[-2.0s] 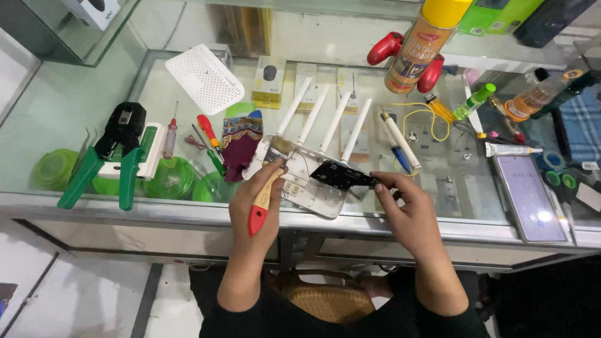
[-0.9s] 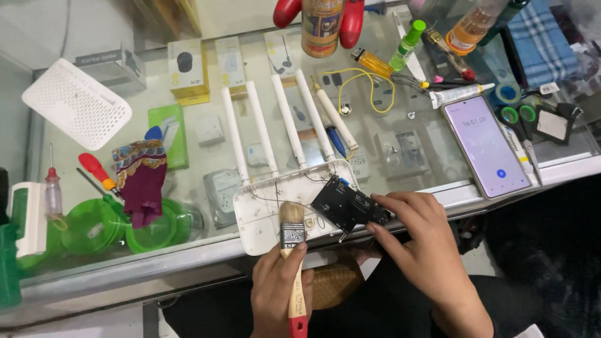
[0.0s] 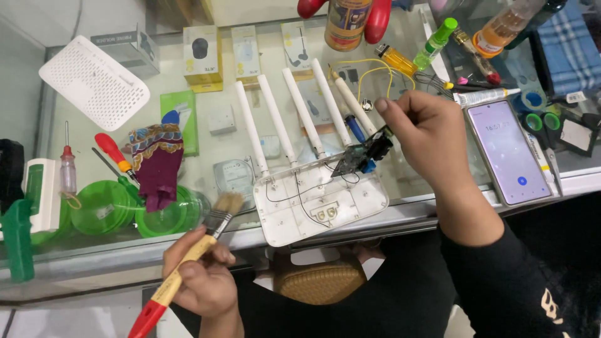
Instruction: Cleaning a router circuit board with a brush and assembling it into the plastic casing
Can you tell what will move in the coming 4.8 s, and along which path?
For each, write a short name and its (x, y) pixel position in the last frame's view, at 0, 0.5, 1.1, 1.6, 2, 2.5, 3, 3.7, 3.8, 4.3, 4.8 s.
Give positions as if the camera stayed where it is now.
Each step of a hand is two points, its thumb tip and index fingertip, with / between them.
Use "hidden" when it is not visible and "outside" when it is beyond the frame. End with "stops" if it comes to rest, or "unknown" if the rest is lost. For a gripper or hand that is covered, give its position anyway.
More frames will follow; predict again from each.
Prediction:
wooden paintbrush with red handle tip: (188, 264) (187, 253) (202, 248) (202, 244) (201, 246) (201, 244) (210, 214) (296, 191) (297, 190) (292, 191) (261, 195)
black router circuit board: (362, 154) (378, 153) (373, 163) (368, 178) (353, 184) (335, 190) (320, 196) (329, 196) (331, 197) (335, 187) (313, 166)
left hand: (185, 266)/(199, 234) (188, 244)/(202, 222) (207, 235)/(216, 215) (207, 233)/(216, 213) (207, 236)/(215, 215) (206, 233)/(215, 213) (222, 220)/(239, 201) (312, 202)/(295, 187) (310, 198)/(294, 189) (316, 196)/(295, 208) (283, 193)/(264, 143)
right hand: (382, 101)/(407, 133) (408, 121)/(421, 151) (410, 144)/(416, 161) (374, 186)/(375, 173) (348, 224)/(299, 192) (297, 205)/(273, 192) (368, 198)/(363, 185) (372, 184)/(370, 175) (372, 184)/(371, 176) (370, 183)/(367, 170) (355, 162)/(358, 160)

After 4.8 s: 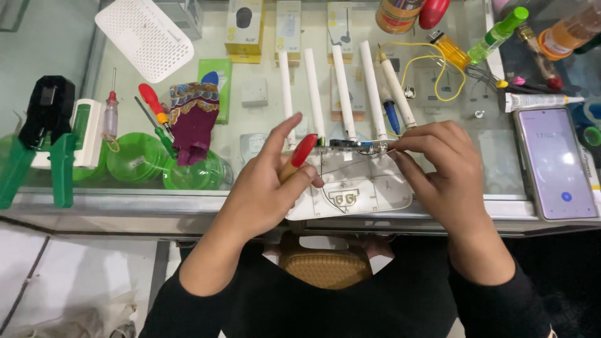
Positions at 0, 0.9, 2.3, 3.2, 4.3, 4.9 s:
wooden paintbrush with red handle tip: (290, 167) (289, 174) (260, 97) (354, 150) (349, 143) (352, 141)
black router circuit board: (347, 146) (347, 158) (350, 176) (355, 188) (362, 180) (358, 184)
left hand: (314, 169)/(302, 116) (325, 188)/(325, 179) (256, 64)/(306, 89) (374, 169)/(382, 160) (375, 158)/(354, 166) (375, 157)/(372, 163)
right hand: (391, 149)/(395, 148) (377, 167)/(375, 161) (375, 141)/(363, 131) (372, 162)/(366, 152) (367, 162)/(360, 152) (369, 163)/(361, 156)

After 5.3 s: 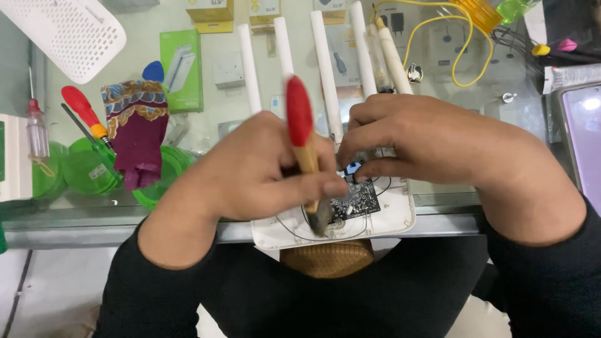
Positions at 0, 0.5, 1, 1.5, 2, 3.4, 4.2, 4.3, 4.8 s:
wooden paintbrush with red handle tip: (308, 161) (293, 189) (321, 229) (368, 251) (375, 242) (350, 282) (310, 223) (293, 228) (283, 245)
black router circuit board: (349, 197) (349, 197) (344, 194) (330, 189) (330, 188) (339, 197) stops
left hand: (345, 190)/(327, 199) (344, 205)/(333, 203) (378, 219)/(350, 216) (418, 237)/(386, 228) (425, 239)/(400, 226) (347, 271)/(336, 265) (332, 238)/(317, 218) (325, 247)/(317, 223) (257, 236)/(323, 219)
right hand: (360, 178)/(346, 169) (361, 171)/(343, 165) (363, 178)/(349, 170) (361, 182)/(350, 170) (364, 181)/(354, 169) (360, 182)/(345, 184) stops

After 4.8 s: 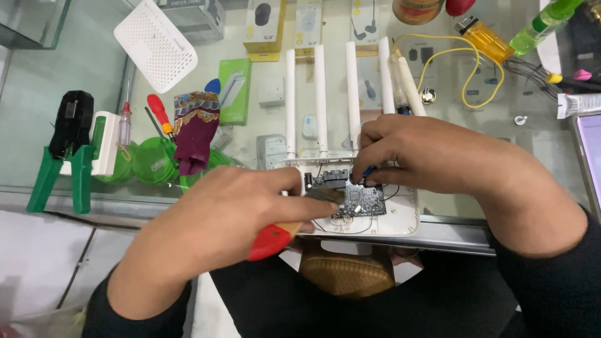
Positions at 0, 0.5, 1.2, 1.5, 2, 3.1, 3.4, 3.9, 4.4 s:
wooden paintbrush with red handle tip: (295, 223) (250, 203) (295, 197) (279, 188) (335, 188) (309, 202) (312, 208) (312, 203) (329, 216)
left hand: (275, 214)/(330, 207) (280, 212)/(288, 186) (315, 195)/(311, 194) (305, 187)/(303, 185) (353, 195)/(329, 190) (338, 210)/(341, 191) (325, 200)/(291, 213) (338, 203)/(326, 199) (348, 211)/(311, 216)
right hand: (369, 180)/(353, 185) (359, 180)/(351, 165) (346, 186)/(343, 170) (363, 167)/(358, 164) (375, 178)/(380, 176) (372, 177)/(378, 178) stops

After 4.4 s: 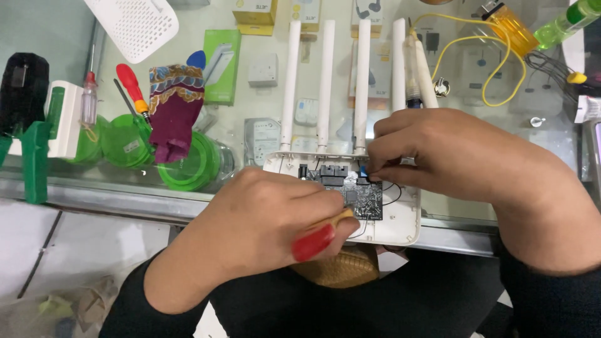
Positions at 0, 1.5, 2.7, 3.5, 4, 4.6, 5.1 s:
wooden paintbrush with red handle tip: (331, 223) (284, 118) (302, 140) (298, 137) (296, 138) (309, 260) (345, 236)
black router circuit board: (352, 194) (350, 190) (351, 181) (346, 178) (338, 178) (346, 182) (342, 178)
left hand: (352, 218)/(310, 223) (311, 133)/(309, 137) (324, 163)/(319, 162) (323, 160)/(325, 156) (325, 167)/(318, 154) (367, 267)/(365, 232) (397, 244)/(396, 230)
right hand: (378, 178)/(380, 180) (382, 175)/(361, 177) (389, 160)/(355, 114) (385, 159)/(350, 105) (369, 181)/(362, 164) (372, 184)/(363, 177) (373, 185)/(369, 176)

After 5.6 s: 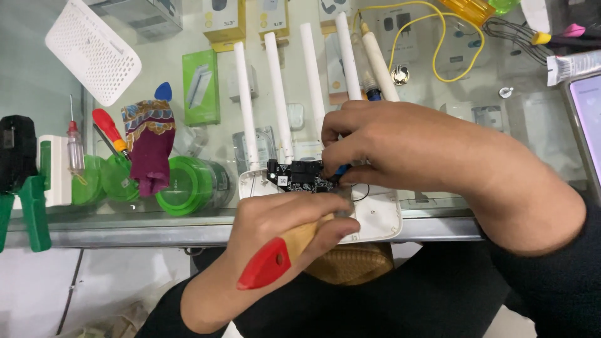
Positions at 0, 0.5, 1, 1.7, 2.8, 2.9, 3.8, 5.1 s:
wooden paintbrush with red handle tip: (299, 239) (306, 242) (305, 254) (255, 253) (186, 267) (226, 267) (221, 201) (235, 224)
black router circuit board: (306, 180) (306, 182) (314, 186) (315, 187) (313, 189) (315, 189) (318, 191) (319, 198)
left hand: (355, 229)/(349, 215) (350, 221)/(331, 220) (362, 247)/(324, 232) (288, 216)/(285, 223) (232, 239)/(254, 232) (286, 263)/(276, 222) (269, 192)/(269, 207) (282, 214)/(279, 218)
right hand: (345, 185)/(340, 176) (346, 184)/(342, 177) (344, 184)/(336, 179) (345, 182)/(333, 180) (344, 181)/(332, 179) (347, 179)/(333, 180) (347, 179)/(336, 179) (342, 184)/(328, 184)

